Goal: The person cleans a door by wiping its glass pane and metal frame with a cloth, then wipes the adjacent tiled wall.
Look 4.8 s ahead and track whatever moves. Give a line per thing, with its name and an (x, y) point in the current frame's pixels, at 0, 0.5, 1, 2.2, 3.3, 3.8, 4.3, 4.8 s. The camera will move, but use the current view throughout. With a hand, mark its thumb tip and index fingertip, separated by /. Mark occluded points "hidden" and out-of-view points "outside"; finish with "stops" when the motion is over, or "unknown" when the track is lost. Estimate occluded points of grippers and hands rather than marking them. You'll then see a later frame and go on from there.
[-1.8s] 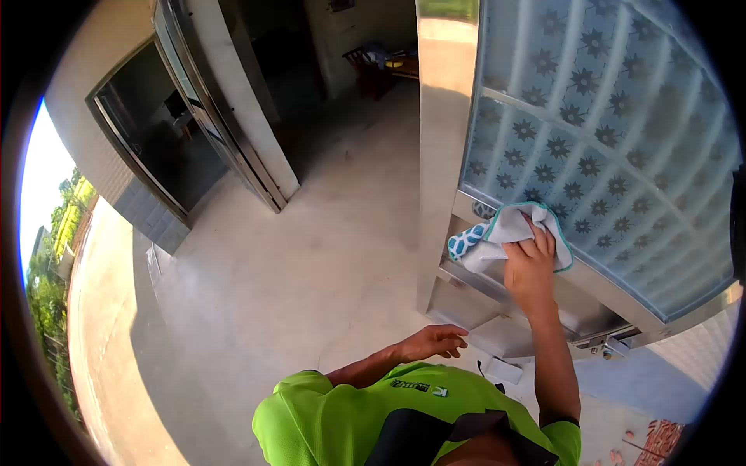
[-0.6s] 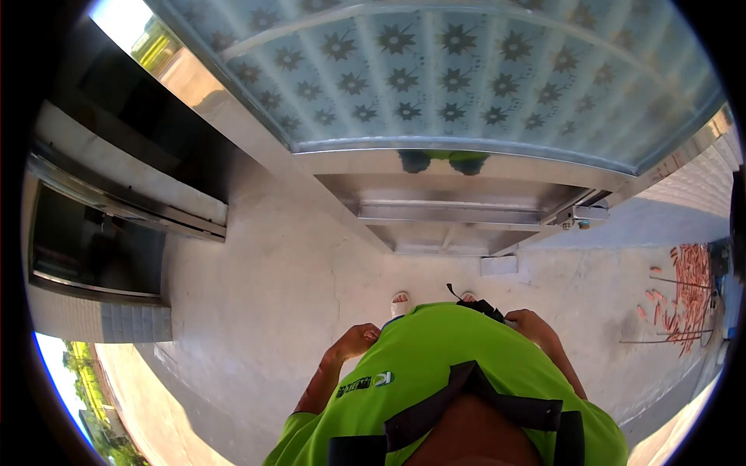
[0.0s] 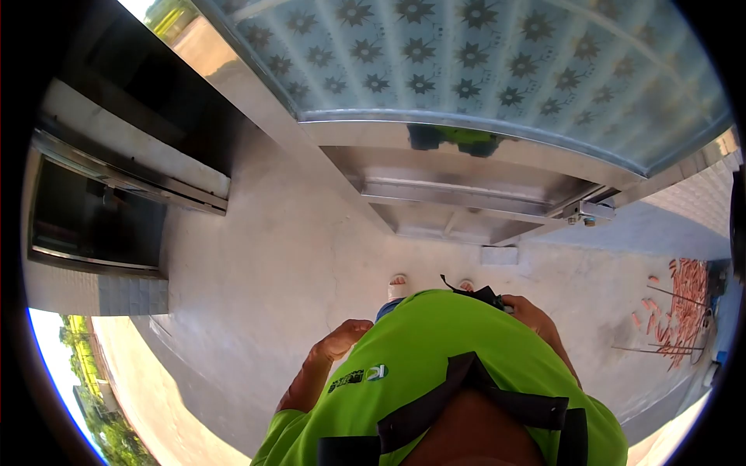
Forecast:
teal and white patterned cloth: hidden hidden hidden (500, 303) (552, 327) (526, 315) (495, 245) (300, 179)
left hand: (377, 338)/(378, 339) (379, 315)/(386, 323) (420, 300)/(429, 296) (378, 323)/(387, 319) (412, 305)/(422, 301) (377, 327)/(380, 327) (381, 297)/(380, 281) (297, 190)/(288, 174)
right hand: (495, 317)/(492, 310) (498, 316)/(494, 305) (497, 318)/(492, 311) (484, 316)/(484, 309) (533, 326)/(528, 318) (507, 316)/(501, 309) (495, 251)/(497, 242) (460, 253)/(461, 217)

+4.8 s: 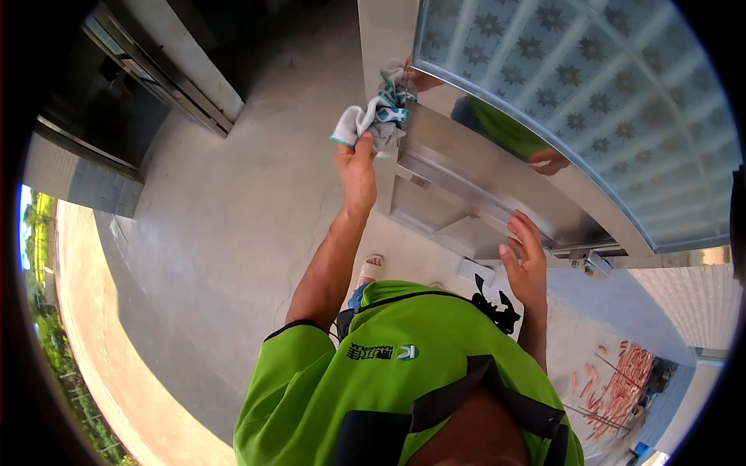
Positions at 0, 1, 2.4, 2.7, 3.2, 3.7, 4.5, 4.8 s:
teal and white patterned cloth: (373, 121) (365, 155) (396, 84) (396, 126) (354, 89) (331, 84) (397, 175) (390, 161)
left hand: (367, 131)/(360, 112) (369, 151)/(373, 150) (394, 80)/(405, 81) (398, 128)/(405, 122) (358, 96)/(372, 90) (332, 92)/(347, 77) (379, 174)/(394, 173) (372, 159)/(379, 159)
right hand: (499, 253)/(509, 222) (653, 177)/(678, 161) (446, 25)/outside (444, 26)/outside (459, 29)/outside unknown

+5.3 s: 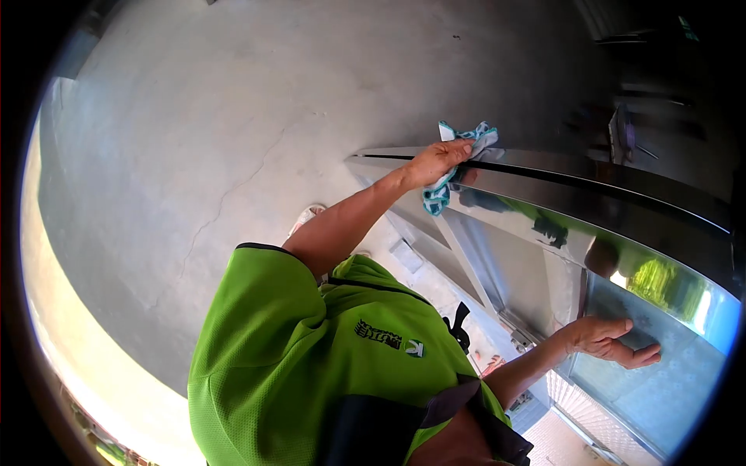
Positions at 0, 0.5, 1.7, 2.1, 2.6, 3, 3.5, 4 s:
teal and white patterned cloth: (460, 157) (412, 155) (692, 293) (612, 245) (696, 286) (682, 275) (576, 239) (494, 210)
left hand: (472, 146)/(476, 143) (414, 147)/(421, 147) (654, 325)/(689, 313) (590, 277)/(625, 270) (659, 311)/(689, 315) (665, 295)/(689, 277) (598, 229)/(594, 209) (503, 191)/(504, 186)
right hand: (637, 320)/(660, 346) (635, 319)/(661, 345) (627, 327)/(653, 341) (585, 348)/(614, 341) (577, 374)/(593, 372) (576, 373)/(592, 369) (571, 366)/(586, 360) (567, 388)/(570, 394)

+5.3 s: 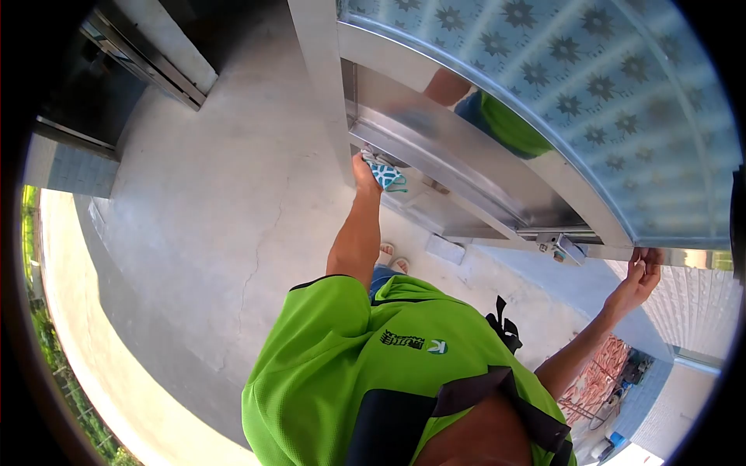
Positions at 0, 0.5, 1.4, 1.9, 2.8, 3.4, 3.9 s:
teal and white patterned cloth: (384, 174) (428, 204) (512, 256) (536, 268) (516, 252) (495, 232) (509, 243)
left hand: (360, 149)/(374, 139) (410, 176)/(425, 168) (498, 225)/(510, 220) (533, 243)/(536, 240) (513, 239)/(513, 227) (492, 221)/(489, 214) (511, 224)/(513, 219)
right hand: (644, 261)/(656, 249) (644, 262)/(655, 249) (614, 294)/(621, 281) (580, 308)/(586, 290) (574, 311)/(579, 291) (570, 307)/(575, 289) (569, 309)/(573, 292)

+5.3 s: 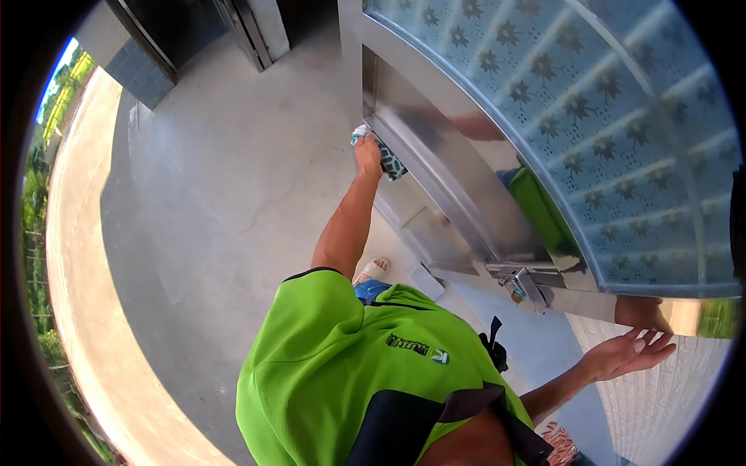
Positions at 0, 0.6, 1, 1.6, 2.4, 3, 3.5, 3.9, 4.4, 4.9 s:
teal and white patterned cloth: (382, 155) (389, 169) (397, 181) (357, 139) (398, 159) (385, 147) (364, 127) (393, 149) (372, 79) (370, 81)
left hand: (370, 134)/(375, 134) (371, 147)/(383, 143) (384, 158)/(397, 156) (361, 134)/(372, 132) (408, 170)/(406, 163) (397, 152)/(392, 146) (375, 123)/(372, 114) (398, 146)/(397, 137) (410, 96)/(396, 70) (414, 92)/(401, 70)
right hand: (646, 339)/(671, 341) (648, 308)/(663, 327) (646, 311)/(659, 321) (646, 308)/(662, 317) (646, 308)/(663, 325) (647, 310)/(662, 326) (647, 313)/(660, 328) (648, 310)/(662, 329) (647, 310)/(659, 326) (647, 307)/(653, 313)

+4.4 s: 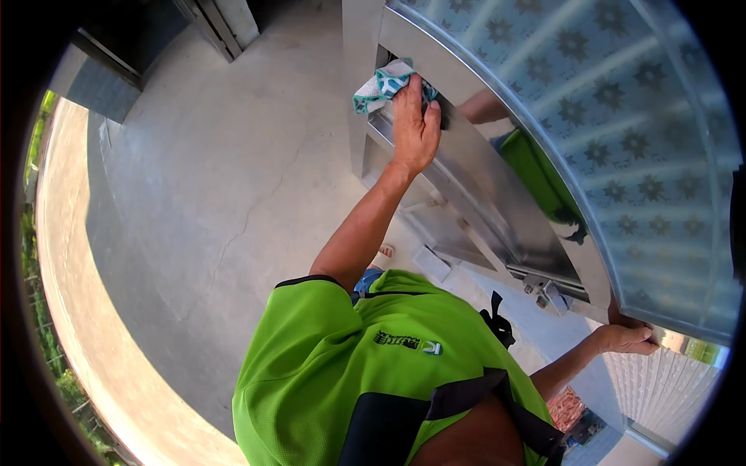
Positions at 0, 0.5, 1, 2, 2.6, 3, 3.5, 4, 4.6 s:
teal and white patterned cloth: (390, 89) (387, 90) (412, 111) (415, 125) (406, 120) (466, 208) (493, 240) (500, 321) (576, 312)
left hand: (437, 109)/(419, 76) (442, 104)/(424, 76) (466, 136)/(458, 109) (457, 142)/(436, 116) (456, 135)/(432, 109) (490, 226)/(476, 196) (503, 271)/(512, 264) (503, 312)/(507, 308) (499, 307)/(502, 303)
right hand: (652, 327)/(660, 331) (653, 323)/(656, 321) (651, 330)/(657, 332) (650, 330)/(656, 329) (652, 330)/(659, 329) (650, 330)/(657, 329) (627, 335)/(644, 332) (518, 331)/(517, 313) (572, 320)/(568, 310)

